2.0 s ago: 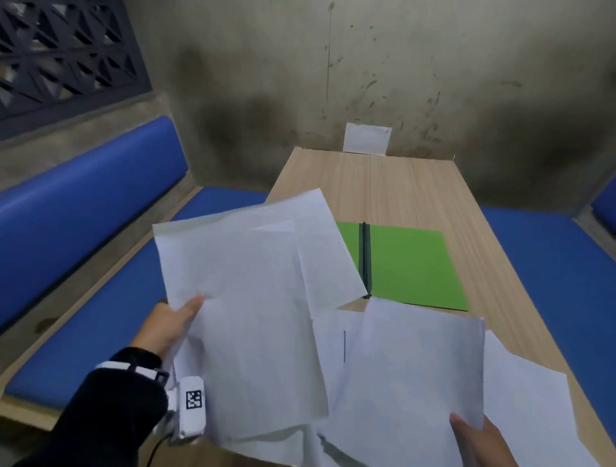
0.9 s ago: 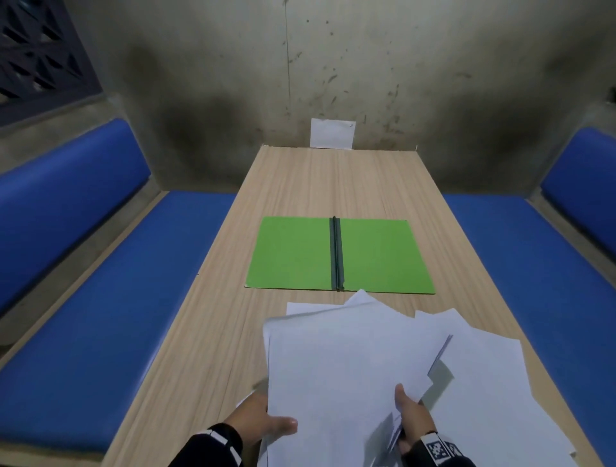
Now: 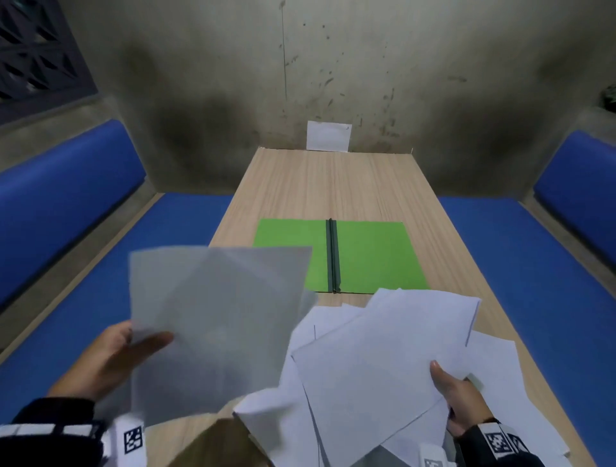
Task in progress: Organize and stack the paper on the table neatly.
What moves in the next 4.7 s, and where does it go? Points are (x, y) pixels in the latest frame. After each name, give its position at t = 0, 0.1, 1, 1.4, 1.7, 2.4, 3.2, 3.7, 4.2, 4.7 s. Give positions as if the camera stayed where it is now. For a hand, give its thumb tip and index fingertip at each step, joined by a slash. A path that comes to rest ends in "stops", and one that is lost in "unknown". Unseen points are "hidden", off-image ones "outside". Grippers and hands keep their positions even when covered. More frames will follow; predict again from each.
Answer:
stack of white paper: (217, 327) (225, 297) (330, 369) (334, 340) (330, 346) (336, 344) (333, 358) (330, 356) (269, 327) (253, 374)
loose white paper sheets: (501, 395) (501, 395) (501, 395) (501, 395) (501, 395) (501, 395) (501, 395) (501, 395) (446, 381) (413, 380)
left hand: (179, 331)/(179, 336) (181, 311)/(185, 309) (293, 364)/(284, 361) (295, 334)/(288, 336) (287, 362)/(282, 312) (285, 355)/(289, 318) (286, 383)/(283, 329) (291, 377)/(275, 363) (235, 347)/(232, 356) (214, 385)/(211, 388)
right hand: (428, 360)/(416, 356) (417, 356)/(410, 350) (387, 359)/(379, 366) (370, 353)/(373, 331) (379, 353)/(379, 321) (381, 334)/(385, 324) (364, 356)/(370, 337) (353, 392)/(358, 370) (394, 431)/(433, 389) (379, 388)/(407, 372)

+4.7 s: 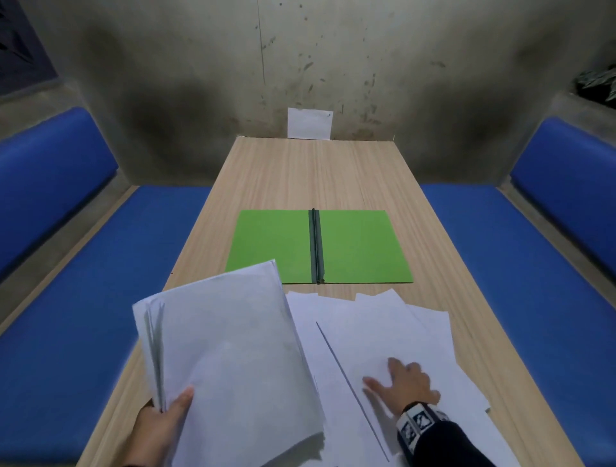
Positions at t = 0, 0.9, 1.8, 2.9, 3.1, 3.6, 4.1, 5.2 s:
stack of white paper: (236, 371) (267, 389) (277, 386) (243, 377) (237, 375) (204, 374) (224, 375) (315, 346)
loose white paper sheets: (395, 371) (378, 374) (389, 372) (346, 361) (335, 363) (312, 382) (321, 364) (436, 348)
left hand: (194, 385)/(192, 388) (227, 404)/(219, 406) (240, 395)/(234, 399) (224, 395)/(231, 392) (217, 395)/(224, 390) (191, 392)/(199, 394) (196, 388)/(199, 392) unknown
right hand: (364, 377)/(390, 359) (410, 369)/(404, 343) (418, 333)/(425, 323) (332, 375)/(345, 361) (364, 357)/(361, 353) (344, 376)/(336, 369) (352, 358)/(351, 358) (360, 361)/(355, 342)

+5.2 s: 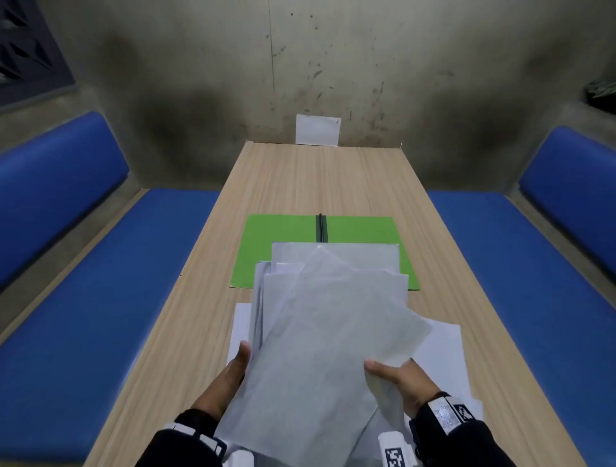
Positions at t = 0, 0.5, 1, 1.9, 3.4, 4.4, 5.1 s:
stack of white paper: (322, 351) (333, 343) (332, 320) (322, 342) (221, 340) (264, 387) hidden
loose white paper sheets: (443, 361) (443, 361) (443, 361) (443, 361) (443, 361) (364, 366) (402, 361)
right hand: (368, 367)/(362, 348) (366, 329)/(373, 314) (369, 310)/(379, 291) (361, 340)/(362, 313) (322, 408)/(335, 396) (392, 371)/(392, 374) (433, 390)/(445, 399)

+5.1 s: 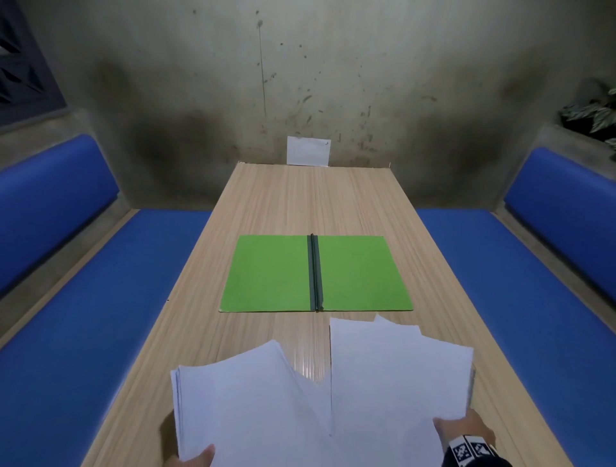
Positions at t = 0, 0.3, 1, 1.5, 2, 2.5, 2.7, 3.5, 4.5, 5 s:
stack of white paper: hidden hidden (268, 403) (257, 388) (264, 391) (280, 403) (267, 402) (328, 358) (335, 376) (327, 379)
loose white paper sheets: (397, 390) (405, 388) (422, 383) (361, 408) (340, 419) (415, 346) (366, 366) hidden hidden hidden

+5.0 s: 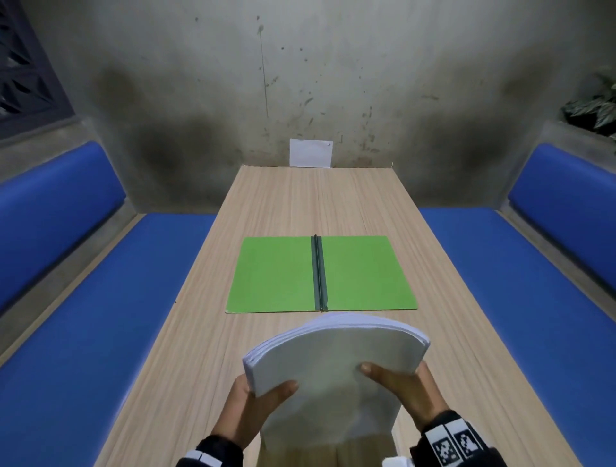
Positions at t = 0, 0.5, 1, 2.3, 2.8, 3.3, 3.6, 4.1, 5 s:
stack of white paper: (332, 376) (330, 373) (323, 377) (328, 349) (327, 362) (329, 357) (329, 375) (335, 368) (331, 381)
left hand: (300, 394)/(294, 354) (288, 385)/(281, 351) (297, 356)/(297, 378) (280, 362)/(263, 328) (258, 328)/(252, 319) (263, 357)/(241, 340) (273, 373)/(257, 351) (307, 357)/(326, 317) (288, 378)/(280, 354)
right hand: (359, 382)/(365, 350) (364, 372)/(369, 369) (367, 344)/(366, 313) (374, 356)/(389, 334) (398, 325)/(395, 342) (379, 362)/(385, 345) (375, 377)/(386, 358) (371, 351)/(358, 339) (363, 385)/(370, 359)

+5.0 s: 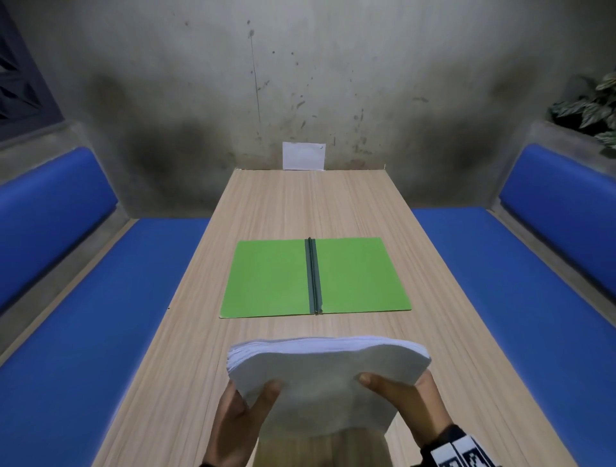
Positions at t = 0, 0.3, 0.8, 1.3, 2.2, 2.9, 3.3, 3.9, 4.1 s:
stack of white paper: (325, 385) (327, 377) (321, 381) (320, 399) (324, 372) (328, 378) (327, 379) (329, 377) (331, 357)
left hand: (282, 383)/(273, 359) (292, 391)/(259, 349) (278, 370)/(255, 338) (281, 398)/(277, 353) (277, 392)/(255, 354) (267, 353)/(255, 351) (256, 355)/(255, 355) (284, 384)/(258, 358) (261, 356)/(244, 351)
right hand: (357, 388)/(363, 362) (358, 404)/(361, 360) (359, 384)/(361, 380) (375, 373)/(382, 345) (362, 391)/(379, 364) (391, 363)/(393, 383) (384, 364)/(392, 381) (385, 396)/(383, 372) (384, 362)/(392, 354)

